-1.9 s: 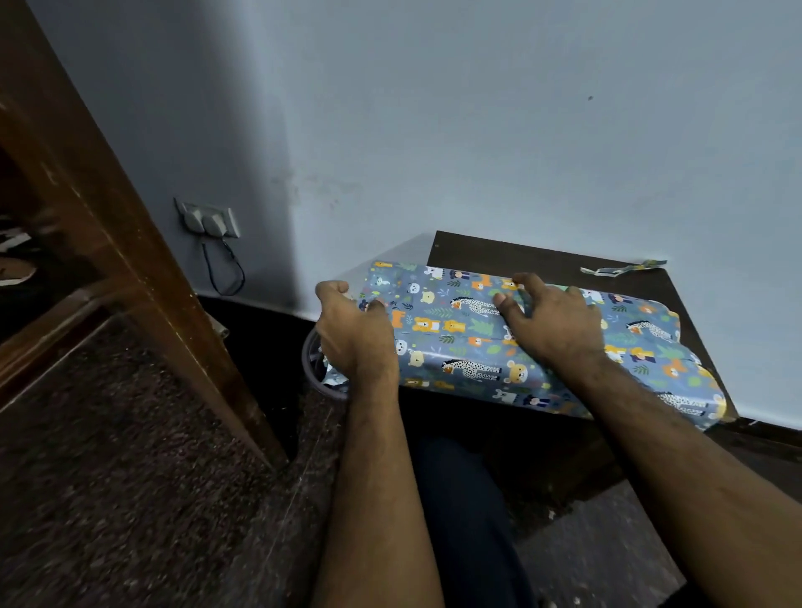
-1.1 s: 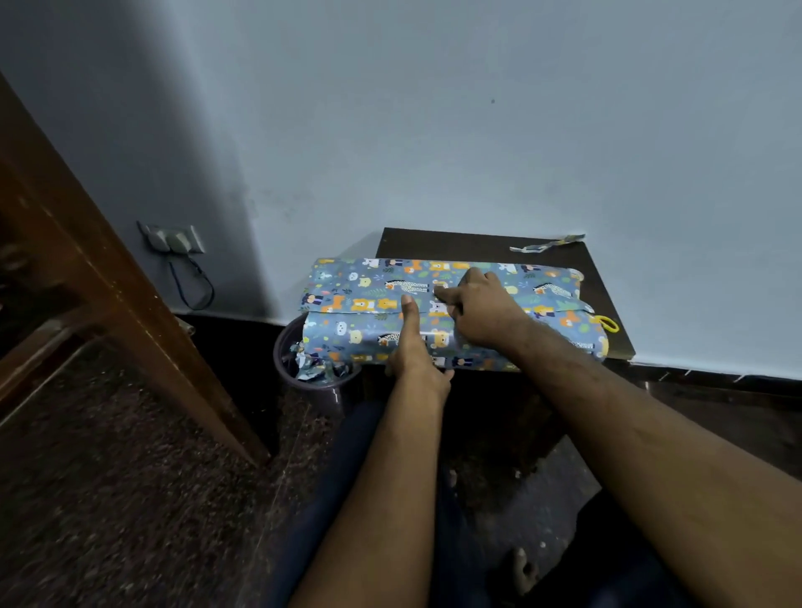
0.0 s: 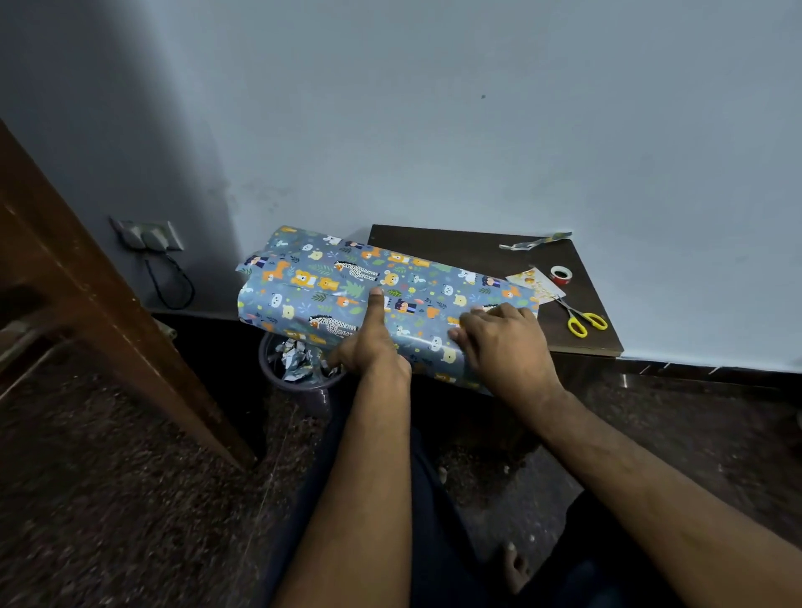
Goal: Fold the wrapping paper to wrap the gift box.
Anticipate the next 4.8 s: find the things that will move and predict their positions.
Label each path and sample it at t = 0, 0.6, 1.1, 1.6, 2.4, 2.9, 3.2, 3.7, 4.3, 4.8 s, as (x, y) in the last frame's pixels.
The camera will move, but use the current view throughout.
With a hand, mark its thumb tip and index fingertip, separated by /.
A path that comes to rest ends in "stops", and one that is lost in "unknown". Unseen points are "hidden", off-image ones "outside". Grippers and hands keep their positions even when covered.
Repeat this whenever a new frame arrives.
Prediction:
blue animal-print wrapping paper: (388, 305) (402, 294) (410, 302) (410, 304) (413, 297) (414, 297) (415, 297) (418, 285) (411, 281) (422, 294)
left hand: (374, 275)/(356, 326) (396, 291)/(366, 320) (381, 309)/(357, 331) (409, 301)/(362, 323) (423, 286)/(387, 323) (396, 297)/(400, 310) (401, 278)/(358, 323) (419, 279)/(335, 298) (380, 279)/(341, 291) (410, 281)/(350, 301)
right hand: (461, 334)/(477, 345) (449, 328)/(457, 294) (424, 319)/(442, 294) (440, 301)/(435, 282) (419, 298)/(441, 288) (420, 295)/(438, 284) (421, 298)/(440, 289) (444, 289)/(447, 284) (445, 298)/(440, 296) (439, 271)/(446, 264)

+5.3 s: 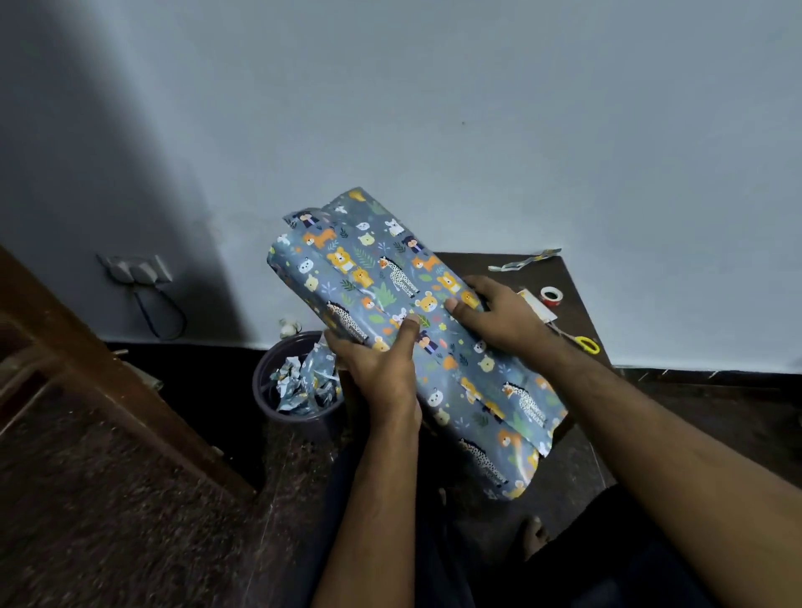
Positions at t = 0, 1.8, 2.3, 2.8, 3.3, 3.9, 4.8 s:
blue animal-print wrapping paper: (420, 328) (533, 290) (510, 290) (454, 290) (446, 274) (450, 265) (475, 246)
cardboard gift box: hidden (534, 372) (506, 375) (459, 376) (448, 366) hidden hidden
left hand: (416, 315)/(335, 313) (479, 237)/(492, 269) (467, 224)/(474, 256) (401, 255)/(406, 272) (400, 243)/(408, 257) (409, 228)/(416, 240) (451, 251)/(391, 196)
right hand: (445, 298)/(454, 288) (569, 235)/(552, 255) (568, 236)/(558, 257) (587, 378)/(516, 282) (538, 315)/(538, 249) (564, 309)/(562, 250) (561, 219)/(536, 204)

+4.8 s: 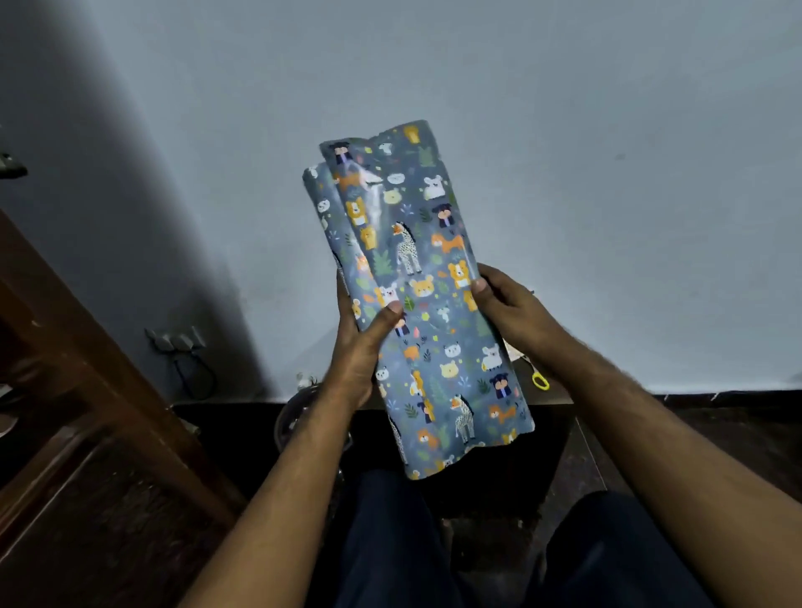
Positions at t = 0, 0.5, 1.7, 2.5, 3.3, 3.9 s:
blue animal-print wrapping paper: (420, 301) (440, 299) (442, 286) (442, 301) (418, 289) (409, 294)
cardboard gift box: hidden hidden (432, 243) (420, 257) (401, 247) (399, 245)
left hand: (402, 306)/(361, 272) (397, 285)/(384, 263) (405, 311)/(360, 251) (432, 326)/(371, 254) (415, 322)/(372, 266) (414, 326)/(361, 249)
right hand: (472, 278)/(460, 268) (489, 238)/(478, 223) (468, 289)/(491, 234) (488, 281)/(483, 208) (455, 273)/(450, 180) (451, 279)/(463, 265)

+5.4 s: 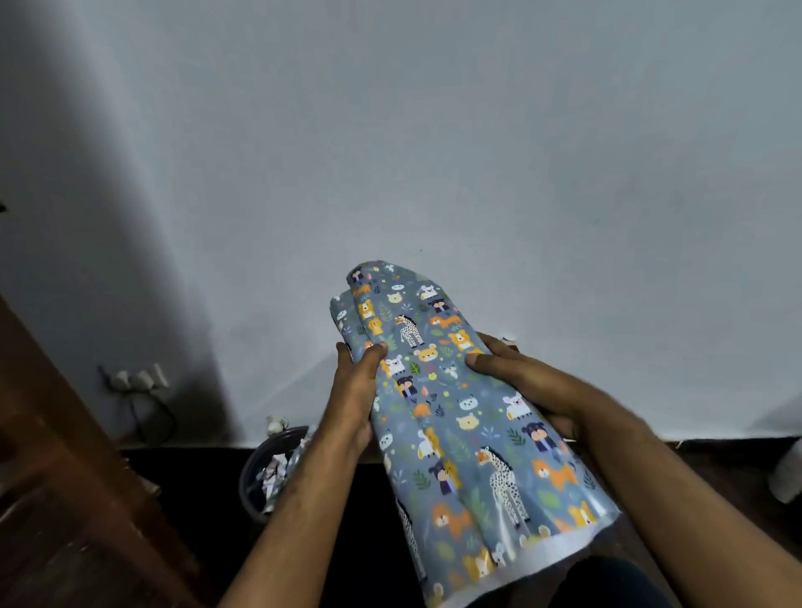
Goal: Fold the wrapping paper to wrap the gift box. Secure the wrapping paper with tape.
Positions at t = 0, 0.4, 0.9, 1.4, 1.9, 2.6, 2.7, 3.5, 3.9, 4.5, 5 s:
blue animal-print wrapping paper: (449, 411) (435, 405) (372, 419) (383, 415) (386, 413) (389, 414) (387, 415) (387, 417) (387, 406) (376, 397) (388, 393)
left hand: (384, 343)/(362, 333) (386, 339)/(345, 334) (345, 398)/(303, 417) (349, 413)/(319, 448) (372, 421)/(296, 388) (376, 421)/(355, 393) (381, 433)/(353, 381) (380, 417)/(356, 410) (393, 436)/(362, 400) (421, 378)/(413, 392) (422, 388)/(431, 367)
right hand: (466, 358)/(456, 335) (452, 375)/(456, 331) (376, 435)/(383, 398) (387, 442)/(386, 410) (395, 437)/(396, 397) (407, 425)/(401, 413) (412, 431)/(403, 416) (404, 476)/(404, 418) (407, 440)/(400, 390) (465, 379)/(460, 383) (507, 388)/(508, 388)

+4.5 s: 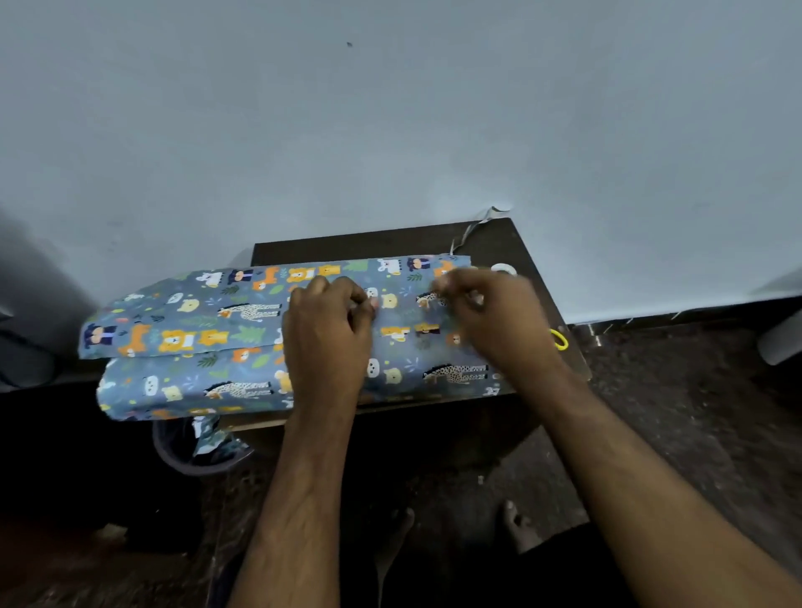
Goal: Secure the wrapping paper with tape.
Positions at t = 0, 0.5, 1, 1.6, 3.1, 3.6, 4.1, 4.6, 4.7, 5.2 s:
small red tape roll: (504, 270) (505, 278) (362, 263) (369, 284) (344, 300) (345, 298) (343, 308) (338, 299) (336, 299) (347, 301)
left hand: (369, 290)/(357, 313) (372, 305)/(386, 268) (332, 250)/(353, 240) (382, 310)/(364, 258) (335, 257)/(357, 299) (335, 261)/(339, 301) (331, 257)/(353, 294) (377, 308)/(363, 277) (367, 297)/(360, 274) (333, 265)/(355, 292)
right hand: (443, 286)/(435, 292) (504, 284)/(506, 283) (379, 270)/(360, 267) (381, 271)/(355, 278) (356, 285)/(354, 285) (366, 278)/(358, 292) (363, 282)/(358, 295) (367, 280)/(359, 293) (368, 283)/(362, 298) (371, 289)/(370, 313)

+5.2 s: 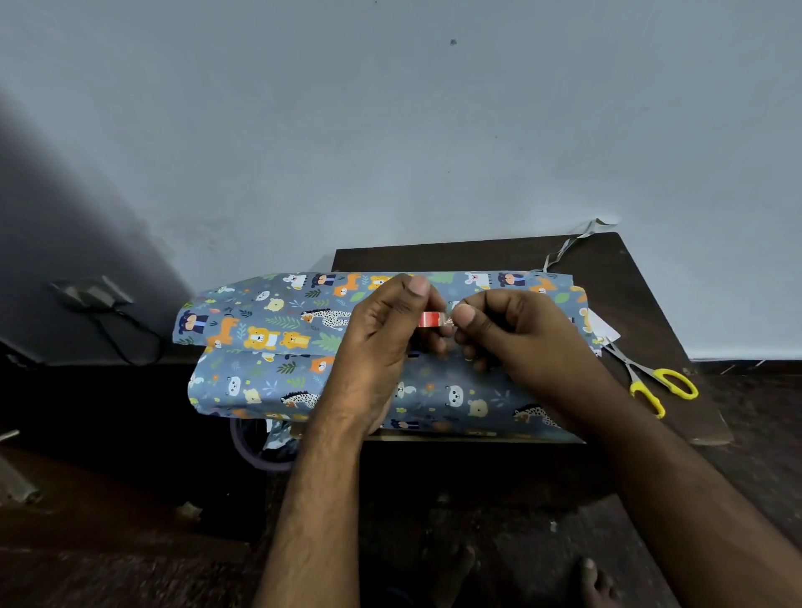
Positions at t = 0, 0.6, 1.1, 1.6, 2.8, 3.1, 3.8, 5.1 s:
small red tape roll: (431, 320) (433, 323) (628, 359) (684, 373) (573, 399) (523, 364) (539, 407) (538, 404)
yellow-handled scissors: (643, 376) (643, 376) (643, 376) (642, 385) (684, 392) (626, 430) (639, 449) (637, 436)
left hand: (420, 280)/(441, 311) (423, 289)/(459, 314) (628, 328)/(652, 337) (702, 374)/(694, 338) (595, 416)/(588, 364) (541, 379)/(540, 333) (556, 433)/(563, 368) (547, 421)/(567, 367)
right hand: (459, 308)/(455, 334) (491, 292)/(467, 303) (657, 368)/(657, 345) (636, 393)/(653, 373) (692, 409)/(662, 383) (661, 454)/(614, 417) (673, 471)/(618, 433) (675, 454)/(622, 417)

